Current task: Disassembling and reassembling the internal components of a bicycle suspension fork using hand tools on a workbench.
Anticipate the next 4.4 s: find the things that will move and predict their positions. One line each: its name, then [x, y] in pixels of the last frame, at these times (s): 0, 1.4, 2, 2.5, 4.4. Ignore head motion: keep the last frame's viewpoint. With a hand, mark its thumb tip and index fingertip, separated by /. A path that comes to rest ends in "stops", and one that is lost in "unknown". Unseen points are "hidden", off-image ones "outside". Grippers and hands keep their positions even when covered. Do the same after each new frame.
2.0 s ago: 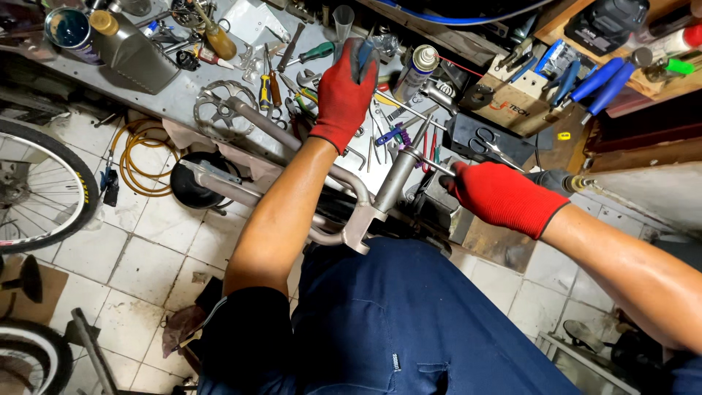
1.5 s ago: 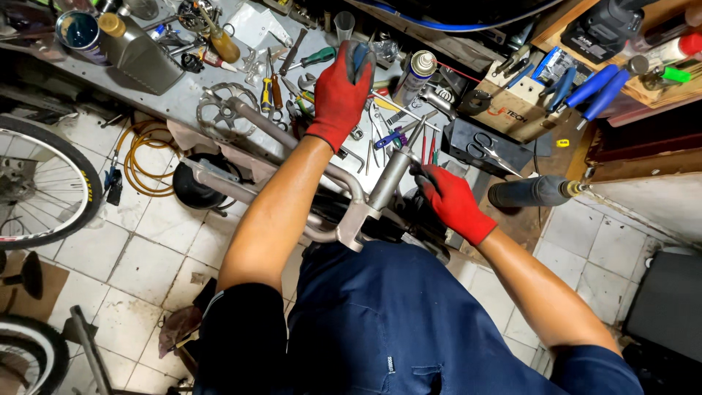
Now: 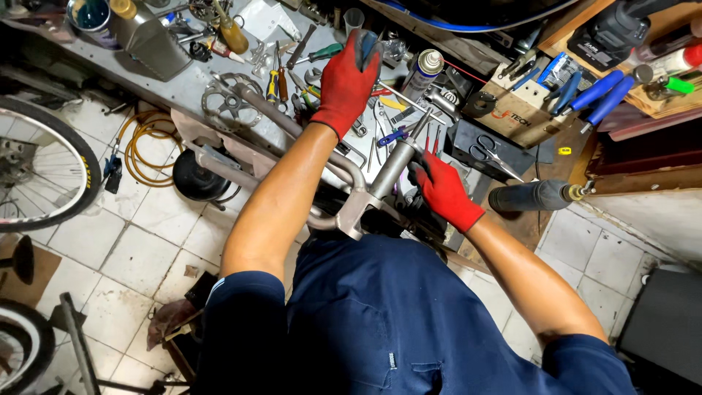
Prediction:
blue T-handle hex wrench: [384, 86] [389, 86] [393, 87] [395, 82] [389, 102]
silver combination wrench: [419, 157] [442, 162] [425, 155] [432, 156] [435, 144]
left hand: [378, 50]/[367, 45] [382, 52]/[369, 42] [383, 49]/[370, 35] [386, 47]/[374, 37] [366, 72]/[349, 90]
right hand: [416, 168]/[414, 164] [461, 185]/[470, 182] [429, 177]/[423, 168] [435, 175]/[439, 159] [431, 161]/[433, 154]

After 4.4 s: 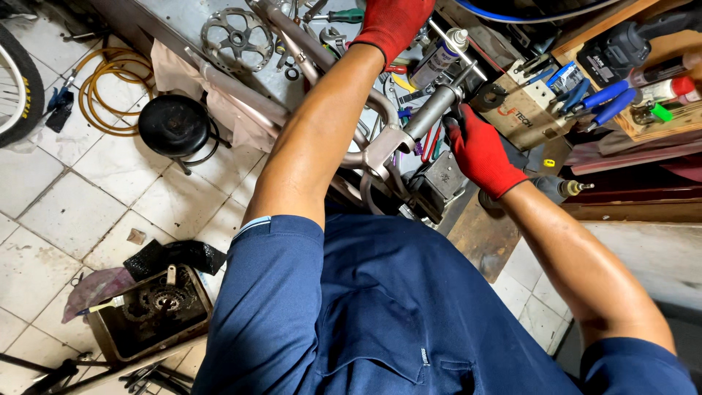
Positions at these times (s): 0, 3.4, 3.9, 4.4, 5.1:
silver combination wrench: [458, 108] [463, 92] [476, 103] [473, 102] [463, 104]
left hand: outside/[401, 11] [367, 45]/[351, 53] unknown
right hand: [451, 125]/[454, 119] [464, 101]/[476, 115] [486, 116]/[483, 108] [479, 114]/[483, 117] [469, 117]/[462, 109]

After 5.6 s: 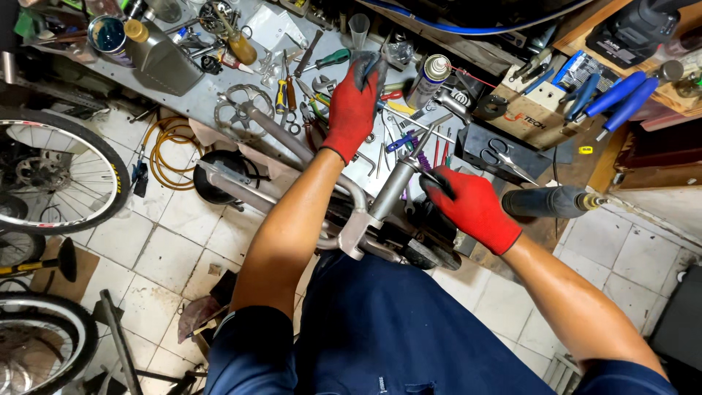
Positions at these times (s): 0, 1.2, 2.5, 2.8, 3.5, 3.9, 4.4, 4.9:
blue T-handle hex wrench: [386, 108] [395, 112] [408, 121] [405, 126] [411, 126] [393, 118] [391, 109] [409, 119]
silver combination wrench: [430, 176] [418, 176] [427, 215] [428, 211] [420, 212] [414, 223] [431, 231] [397, 170]
left hand: [377, 71]/[375, 65] [393, 77]/[389, 71] [408, 90]/[394, 97] [411, 99]/[404, 106] [413, 104]/[409, 110] [393, 93]/[392, 103] [383, 87]/[384, 95] [409, 96]/[404, 107]
right hand: [430, 190]/[435, 186] [413, 151]/[395, 163] [407, 163]/[405, 173] [406, 158]/[406, 170] [416, 158]/[408, 161] [431, 189]/[420, 200] [440, 212]/[431, 204] [383, 207]/[384, 203]

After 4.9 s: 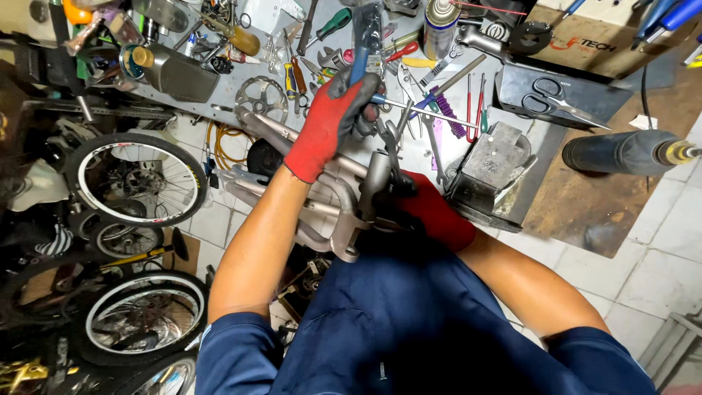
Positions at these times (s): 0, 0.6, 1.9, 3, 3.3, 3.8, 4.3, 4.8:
blue T-handle hex wrench: [382, 100] [394, 86] [355, 75] [491, 155] [486, 153] [483, 132] [421, 87] [444, 67]
silver combination wrench: [392, 154] [392, 159] [501, 139] [513, 182] [517, 174] [507, 127] [429, 67] [483, 23]
left hand: [372, 75]/[376, 85] [396, 85]/[400, 78] [362, 73]/[363, 75] [412, 126]/[402, 117] [413, 131]/[415, 130] [410, 137]/[413, 146] [403, 137]/[407, 148] [403, 140]/[408, 149]
right hand: [379, 199]/[381, 193] [383, 201]/[374, 179] [491, 154]/[478, 147] [500, 188]/[511, 175] [499, 187]/[515, 173] [484, 129]/[486, 121] [425, 93]/[421, 95] [455, 70]/[454, 72]

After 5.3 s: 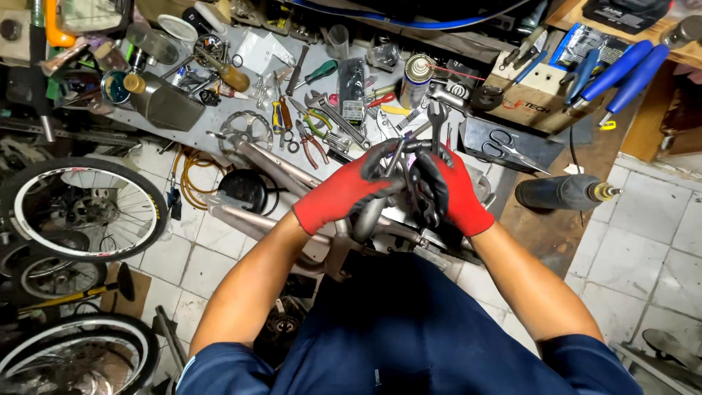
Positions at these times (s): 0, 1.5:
blue T-handle hex wrench: [417, 146] [398, 158]
silver combination wrench: [435, 143] [419, 198]
left hand: [400, 176]/[400, 148] [393, 197]/[372, 193]
right hand: [419, 159]/[416, 165] [393, 173]/[403, 183]

